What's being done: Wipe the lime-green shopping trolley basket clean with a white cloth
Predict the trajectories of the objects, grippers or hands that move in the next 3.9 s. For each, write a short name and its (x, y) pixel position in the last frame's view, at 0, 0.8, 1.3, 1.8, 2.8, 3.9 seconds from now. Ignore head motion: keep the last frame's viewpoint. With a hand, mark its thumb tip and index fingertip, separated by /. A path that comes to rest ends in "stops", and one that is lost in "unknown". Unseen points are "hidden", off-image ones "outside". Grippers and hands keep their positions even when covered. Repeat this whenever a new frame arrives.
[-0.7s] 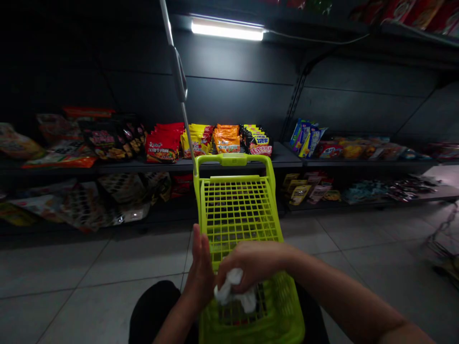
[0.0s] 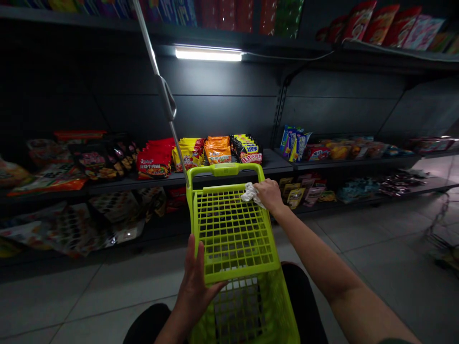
lime-green shopping trolley: (237, 260) (233, 263) (232, 269) (231, 269) (229, 269) (225, 266)
white cloth: (250, 194) (235, 198) (230, 225) (229, 236) (222, 257) (252, 239)
left hand: (220, 273)/(200, 245) (215, 278)/(196, 251) (217, 281)/(197, 254) (218, 279)/(196, 253) (218, 283)/(190, 259) (152, 279)/(115, 253)
right hand: (254, 191)/(252, 190) (239, 204)/(235, 203) (245, 234)/(235, 229) (232, 220)/(227, 215) (226, 275)/(217, 272) (259, 249)/(250, 241)

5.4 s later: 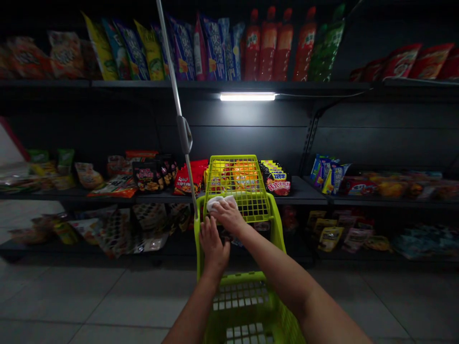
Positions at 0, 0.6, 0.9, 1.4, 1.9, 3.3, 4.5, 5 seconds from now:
lime-green shopping trolley: (242, 269) (247, 267) (244, 264) (243, 260) (245, 257) (241, 258) (241, 260) (238, 265)
white cloth: (221, 204) (224, 198) (242, 196) (222, 186) (235, 174) (220, 182) hidden hidden
left hand: (224, 236)/(212, 217) (232, 239)/(222, 219) (228, 238)/(221, 218) (232, 241)/(228, 219) (233, 240)/(232, 219) (233, 240)/(234, 224) (232, 235)/(231, 215) (229, 240)/(228, 220)
right hand: (215, 219)/(211, 215) (220, 211)/(212, 206) (244, 204)/(239, 200) (219, 198)/(211, 192) (236, 185)/(227, 180) (211, 187)/(206, 187) unknown

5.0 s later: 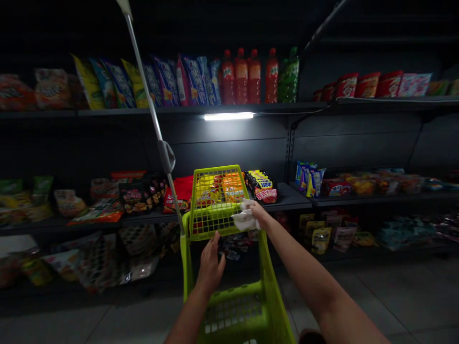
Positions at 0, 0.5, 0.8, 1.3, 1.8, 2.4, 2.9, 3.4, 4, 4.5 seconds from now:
lime-green shopping trolley: (229, 279) (238, 281) (239, 299) (238, 292) (236, 291) (239, 310) (238, 309) (236, 308) (237, 305) (229, 295)
white cloth: hidden (282, 249) (255, 280) (241, 236) (255, 215) (266, 278) (280, 250) outside (256, 220) (243, 221)
left hand: (221, 254)/(217, 234) (213, 292)/(230, 273) (233, 338)/(245, 336) (230, 328)/(243, 320) (224, 323)/(238, 309) (222, 327)/(240, 321) (221, 337)/(238, 329) (215, 327)/(235, 320) (218, 333)/(235, 327) (210, 332)/(231, 327)

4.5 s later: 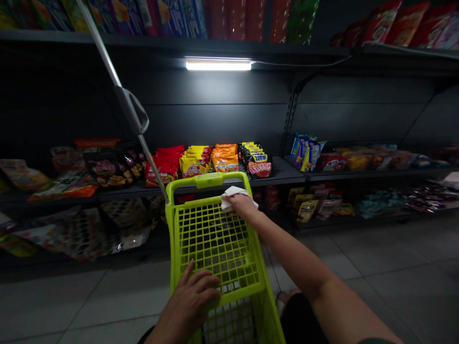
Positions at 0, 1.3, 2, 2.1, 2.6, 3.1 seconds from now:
lime-green shopping trolley: (218, 268) hidden (207, 262) (208, 261) (209, 269) (210, 279)
white cloth: (234, 196) (233, 262) (241, 299) (241, 293) (247, 267) (247, 323)
right hand: (231, 203)/(222, 199) (236, 260)/(240, 239) (242, 289)/(242, 278) (239, 288)/(241, 271) (245, 277)/(246, 268) outside/(247, 338)

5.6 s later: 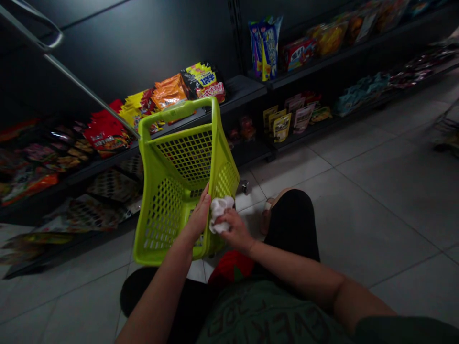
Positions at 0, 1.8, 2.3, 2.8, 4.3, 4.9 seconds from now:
white cloth: (221, 212) (226, 194) (220, 192) (233, 172) (226, 175) (219, 128)
right hand: (217, 229)/(215, 224) (221, 210)/(219, 202) (218, 210)/(216, 197) (232, 178)/(229, 170) (225, 176)/(224, 168) (218, 141)/(216, 129)

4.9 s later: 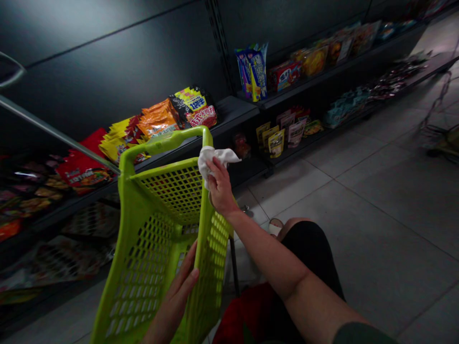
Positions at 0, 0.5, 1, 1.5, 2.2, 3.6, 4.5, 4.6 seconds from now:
lime-green shopping trolley: (165, 243) (165, 247) (166, 245) (167, 241) (167, 237) (167, 241) (163, 247) (159, 251)
white cloth: (213, 162) (232, 199) (206, 223) (209, 244) (207, 333) outside (235, 290) (236, 285)
left hand: (196, 266)/(196, 243) (195, 267)/(196, 244) (192, 272)/(194, 250) (194, 266)/(195, 242) (194, 267)/(195, 242) (196, 268)/(196, 242) (193, 275)/(181, 244) (196, 282)/(188, 256)
right hand: (213, 177)/(210, 163) (233, 197)/(229, 194) (211, 228)/(207, 223) (203, 268)/(202, 251) outside outside (227, 278)/(225, 262) (231, 265)/(229, 246)

